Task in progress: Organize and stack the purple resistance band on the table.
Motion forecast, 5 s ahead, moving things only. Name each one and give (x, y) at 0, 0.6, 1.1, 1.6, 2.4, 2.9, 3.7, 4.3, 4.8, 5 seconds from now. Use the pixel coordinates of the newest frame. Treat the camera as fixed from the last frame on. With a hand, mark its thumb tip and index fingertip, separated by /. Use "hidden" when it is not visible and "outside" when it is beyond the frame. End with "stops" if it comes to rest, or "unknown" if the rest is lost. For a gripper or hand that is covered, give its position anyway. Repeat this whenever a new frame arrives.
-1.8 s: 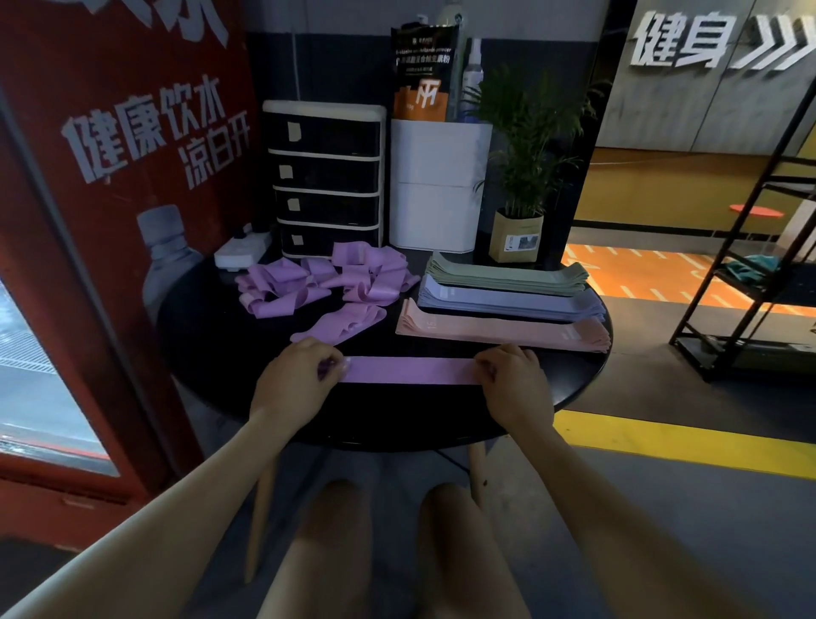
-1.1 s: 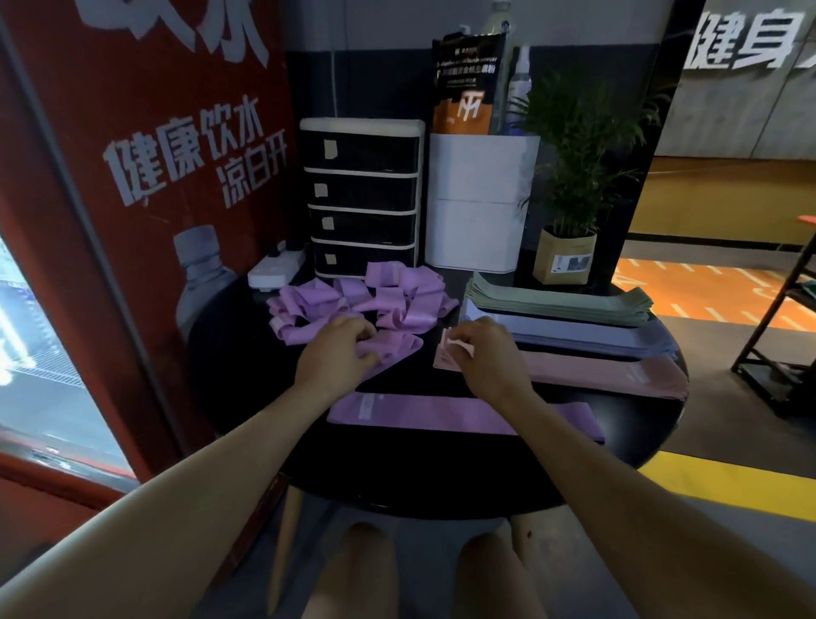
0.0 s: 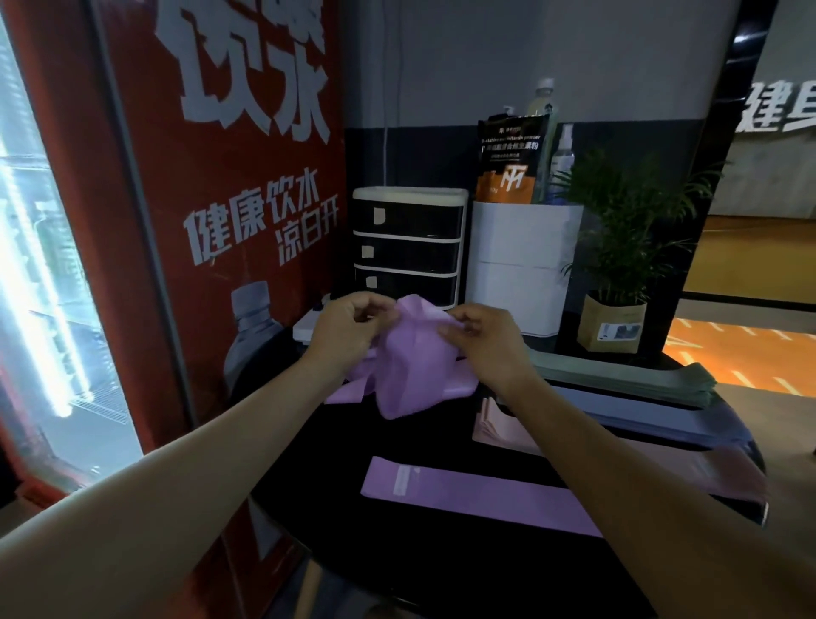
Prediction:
purple resistance band: (414, 357) (451, 354) (426, 367) (415, 356) (405, 317) (448, 321) (480, 367) (508, 487) (504, 497) (496, 496)
left hand: (396, 313)/(400, 306) (334, 353)/(337, 354) (422, 311)/(423, 310) (398, 261)/(402, 280) (437, 222)/(437, 223) (467, 205)/(479, 195) (382, 303)/(385, 298) (373, 456)/(376, 460) (378, 466)/(378, 464) (378, 466)/(377, 461)
right hand: (443, 329)/(440, 330) (486, 314)/(487, 323) (446, 303)/(444, 298) (428, 280)/(424, 280) (453, 213)/(447, 221) (479, 219)/(488, 213) (555, 426)/(579, 436) (635, 489)/(649, 489) (649, 499)/(656, 508) (580, 477)/(584, 452)

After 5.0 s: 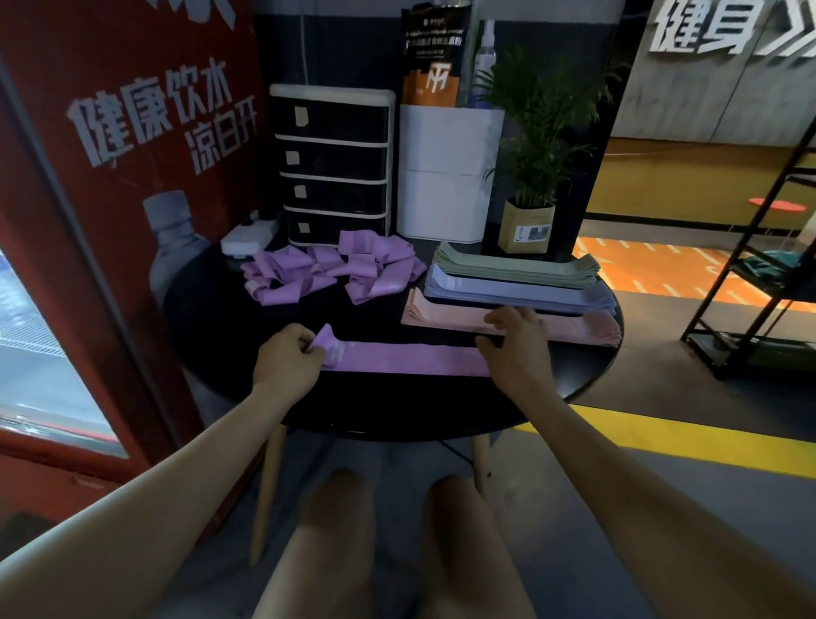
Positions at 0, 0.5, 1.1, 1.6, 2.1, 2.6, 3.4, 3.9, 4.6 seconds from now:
purple resistance band: (418, 359) (402, 359) (395, 359) (396, 358) (434, 360) (426, 362) stops
purple resistance band: hidden hidden hidden hidden hidden hidden (368, 259) (351, 221) (368, 236)
left hand: (316, 346)/(316, 343) (320, 334)/(311, 341) (314, 346)/(314, 327) (324, 343)/(321, 317) (420, 374)/(419, 331) (402, 323)/(401, 304) (356, 255)/(359, 257) (327, 192)/(339, 188) (329, 199)/(336, 203)
right hand: (484, 336)/(488, 319) (409, 362)/(408, 350) (395, 365)/(408, 341) (394, 367)/(407, 344) (448, 378)/(463, 340) (430, 316)/(435, 297) (388, 269)/(382, 266) (385, 178)/(377, 176) (394, 172)/(379, 165)

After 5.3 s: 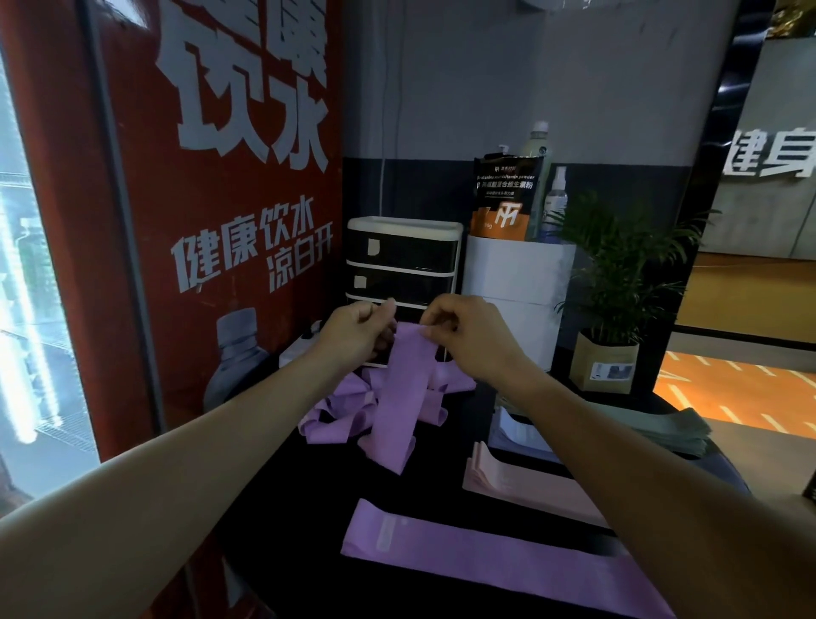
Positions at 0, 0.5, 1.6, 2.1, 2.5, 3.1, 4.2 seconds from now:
purple resistance band: (402, 396) (429, 382) (491, 389) (502, 470) (498, 546) (488, 555) (454, 546)
left hand: (395, 300)/(397, 327) (443, 302)/(461, 306) (436, 425)/(434, 420) (372, 442)/(360, 439) (363, 491)/(359, 488) (358, 513)/(357, 514) (369, 508)/(374, 497)
right hand: (424, 326)/(419, 328) (447, 290)/(440, 283) (632, 333)/(630, 342) (660, 475)/(673, 481) (649, 535)/(651, 564) (619, 545)/(622, 516) (460, 554)/(467, 515)

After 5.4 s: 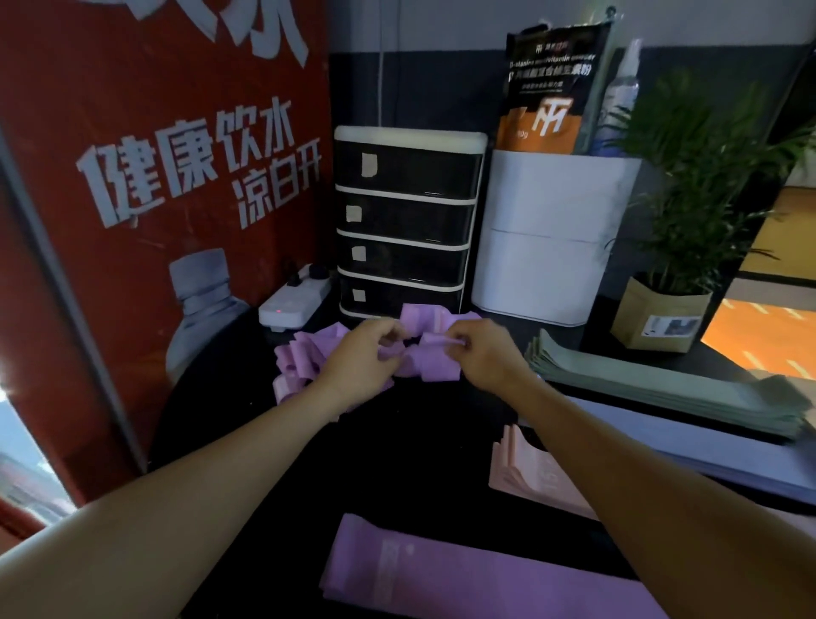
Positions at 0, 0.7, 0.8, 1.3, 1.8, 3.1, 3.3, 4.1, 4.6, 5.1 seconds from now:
purple resistance band: (427, 357) (452, 296) (480, 322) (472, 386) (502, 345) (450, 283) (452, 293) (413, 362) (420, 325) (404, 334)
left hand: (400, 355)/(409, 335) (413, 243)/(421, 272) (408, 231)/(410, 270) (373, 215)/(382, 231) (386, 325)/(361, 282) (306, 324)/(334, 316) (290, 321)/(303, 318) (310, 361)/(317, 335) (280, 308)/(276, 312) (254, 296)/(269, 305)
right hand: (453, 344)/(446, 350) (476, 216)/(490, 231) (476, 220)/(499, 234) (545, 266)/(533, 269) (536, 255)/(532, 250) (607, 231)/(587, 235) (625, 258)/(608, 267) (563, 306)/(546, 305) (563, 309)/(562, 310) (552, 314)/(548, 331)

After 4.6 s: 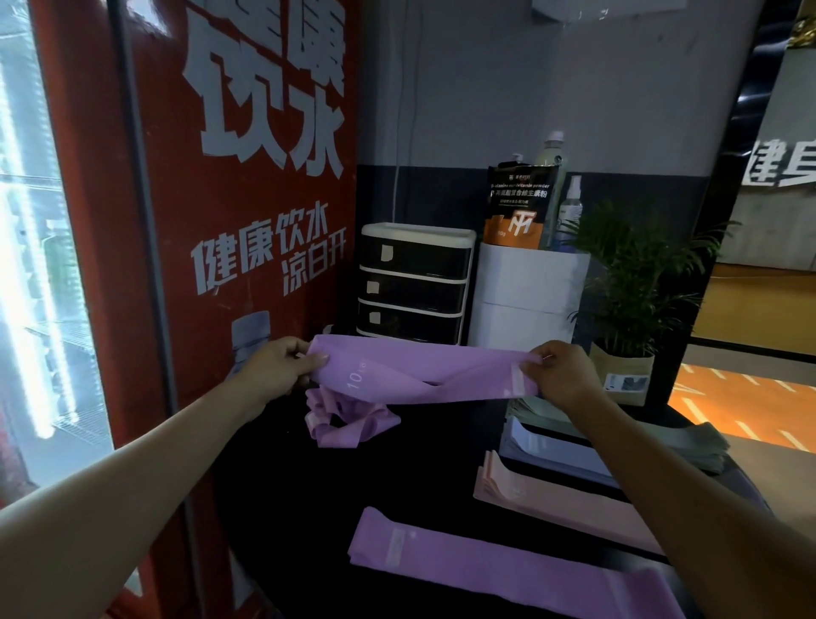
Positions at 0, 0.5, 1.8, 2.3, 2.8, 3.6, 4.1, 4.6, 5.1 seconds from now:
purple resistance band: (423, 370) (411, 377) (413, 364) (489, 350) (502, 479) (501, 564) (494, 564) (473, 559) (472, 559)
left hand: (326, 355)/(323, 358) (307, 346)/(314, 353) (434, 279)/(426, 294) (507, 343)/(504, 347) (393, 493)/(372, 495) (376, 517)/(366, 521) (375, 517)/(371, 514) (401, 529)/(385, 476) (419, 564)/(414, 514)
right hand: (525, 362)/(526, 363) (517, 365)/(516, 379) (450, 256)/(447, 255) (592, 253)/(591, 259) (669, 446)/(662, 453) (669, 578)/(664, 582) (585, 553)/(588, 518) (478, 576)/(494, 525) (476, 580)/(491, 529)

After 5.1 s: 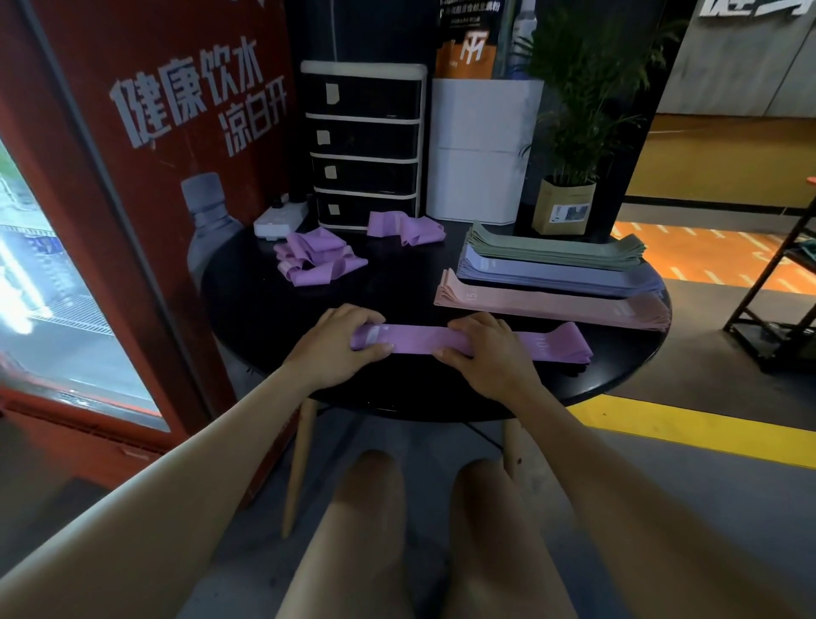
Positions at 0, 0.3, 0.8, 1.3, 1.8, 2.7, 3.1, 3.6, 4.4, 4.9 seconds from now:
purple resistance band: hidden hidden (330, 258) (333, 262) (336, 187) (348, 195) (336, 205) (337, 218) (361, 226) (356, 207)
left hand: (391, 344)/(385, 316) (371, 306)/(371, 292) (318, 269)/(319, 252) (328, 271)/(320, 268) (296, 149)/(301, 155) (352, 153)/(356, 154) (329, 137)/(337, 141) (322, 147)/(328, 154) (360, 195)/(353, 193) (355, 167)/(345, 160)
right hand: (436, 348)/(448, 318) (430, 317)/(437, 298) (369, 260)/(374, 258) (358, 255)/(357, 260) (358, 137)/(357, 141) (349, 114)/(348, 130) (355, 188)/(346, 169) (350, 191)/(353, 168) (363, 176)/(360, 177) (359, 143)/(356, 152)

